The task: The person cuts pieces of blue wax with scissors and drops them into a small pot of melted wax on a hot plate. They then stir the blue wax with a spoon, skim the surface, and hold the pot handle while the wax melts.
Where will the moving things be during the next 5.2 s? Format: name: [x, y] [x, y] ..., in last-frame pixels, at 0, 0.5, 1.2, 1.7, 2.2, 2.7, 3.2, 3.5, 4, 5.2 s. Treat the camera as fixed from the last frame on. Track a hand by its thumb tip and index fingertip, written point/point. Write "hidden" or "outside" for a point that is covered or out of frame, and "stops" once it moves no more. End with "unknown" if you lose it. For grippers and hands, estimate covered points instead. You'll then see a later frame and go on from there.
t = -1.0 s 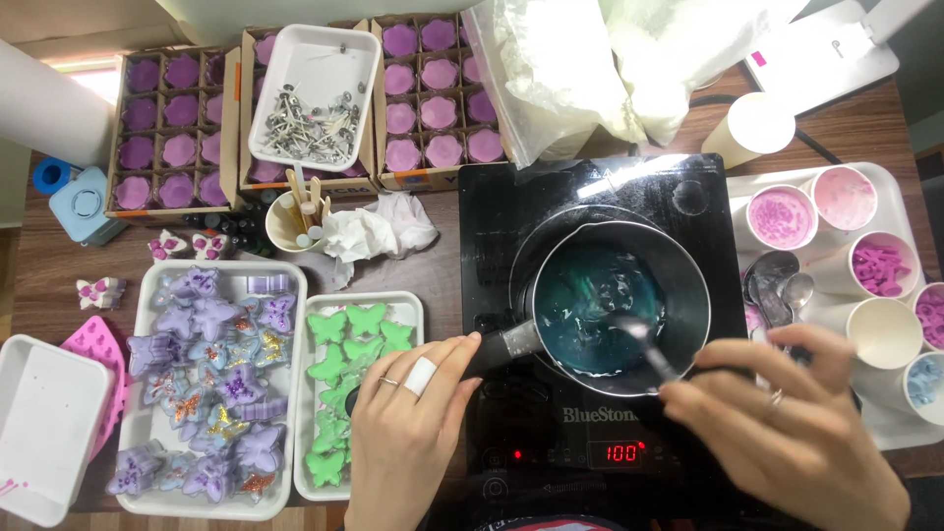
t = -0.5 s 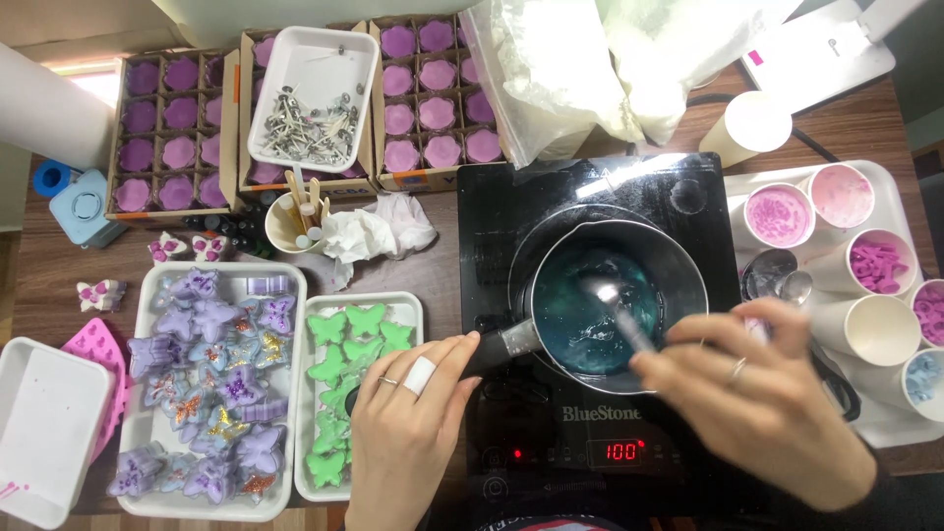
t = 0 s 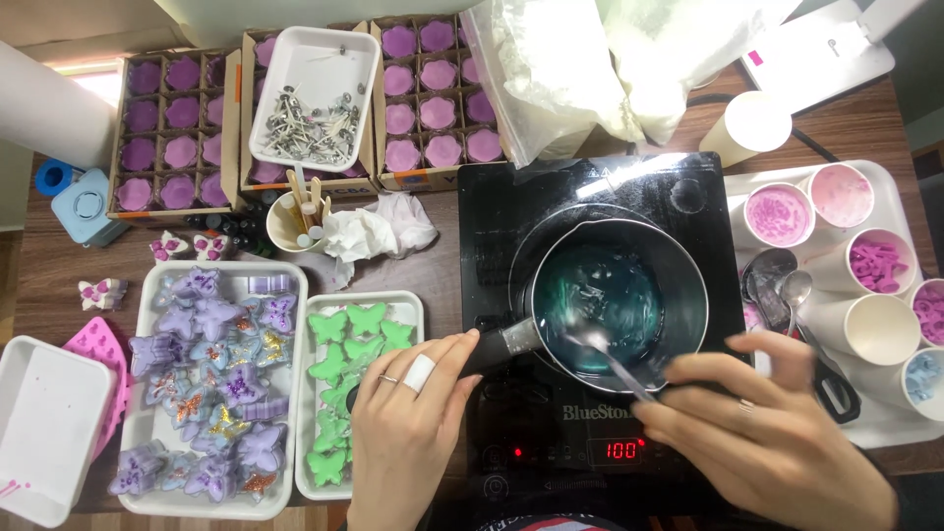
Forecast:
large metal spoon: [628, 378] [623, 377] [713, 326] [682, 357] [693, 347] [699, 345] [686, 356] [700, 356] [675, 368] [809, 353]
left hand: [472, 378]/[467, 332] [475, 379]/[470, 332] [511, 406]/[494, 358] [580, 464]/[568, 390] [561, 449]/[541, 379] [542, 425]/[521, 368] [586, 484]/[592, 453] [601, 487]/[608, 451] [682, 526]/[706, 466] outside/[873, 519]
right hand: [653, 430]/[641, 400] [655, 429]/[642, 403] [826, 359]/[804, 347] [737, 405]/[735, 399] [760, 406]/[750, 399] [772, 406]/[757, 400] [766, 414]/[754, 405] [786, 425]/[769, 412] [772, 453]/[758, 437] [853, 420]/[856, 402]

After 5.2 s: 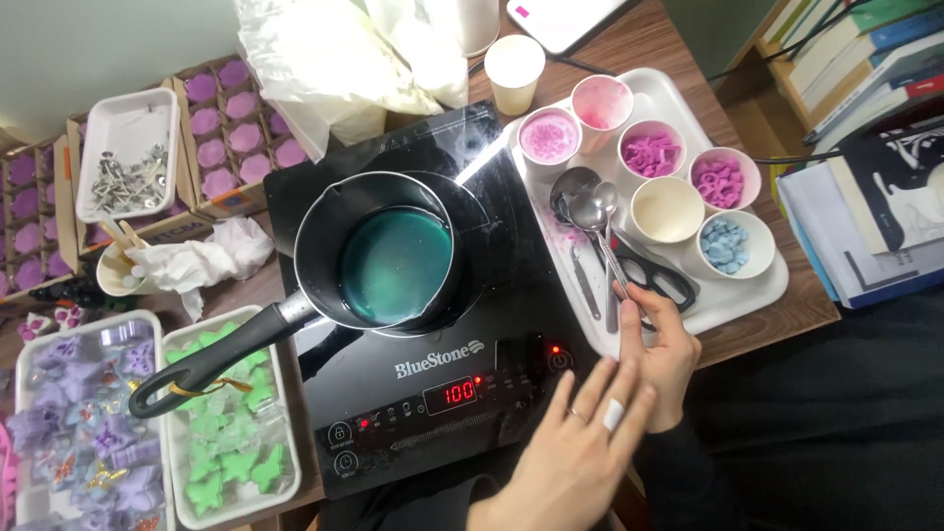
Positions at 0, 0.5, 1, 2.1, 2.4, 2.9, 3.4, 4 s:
small saucepan with black handle: [372, 252] [372, 252] [372, 252] [381, 262] [387, 240] [371, 230] [357, 242] [314, 246]
large metal spoon: [609, 258] [601, 258] [583, 261] stops
left hand: [618, 445]/[640, 382] [625, 442]/[650, 374] [595, 433]/[619, 367] [243, 360]/[221, 324] [256, 335]/[232, 302] [252, 327]/[228, 295] [246, 342]/[220, 308] [266, 360]/[230, 314]
right hand: [627, 301]/[630, 285] [616, 307]/[624, 289] [605, 318]/[617, 292] [499, 337]/[501, 320] [487, 332]/[487, 320] [482, 326]/[480, 316] [478, 325]/[479, 307] [472, 329]/[470, 312]

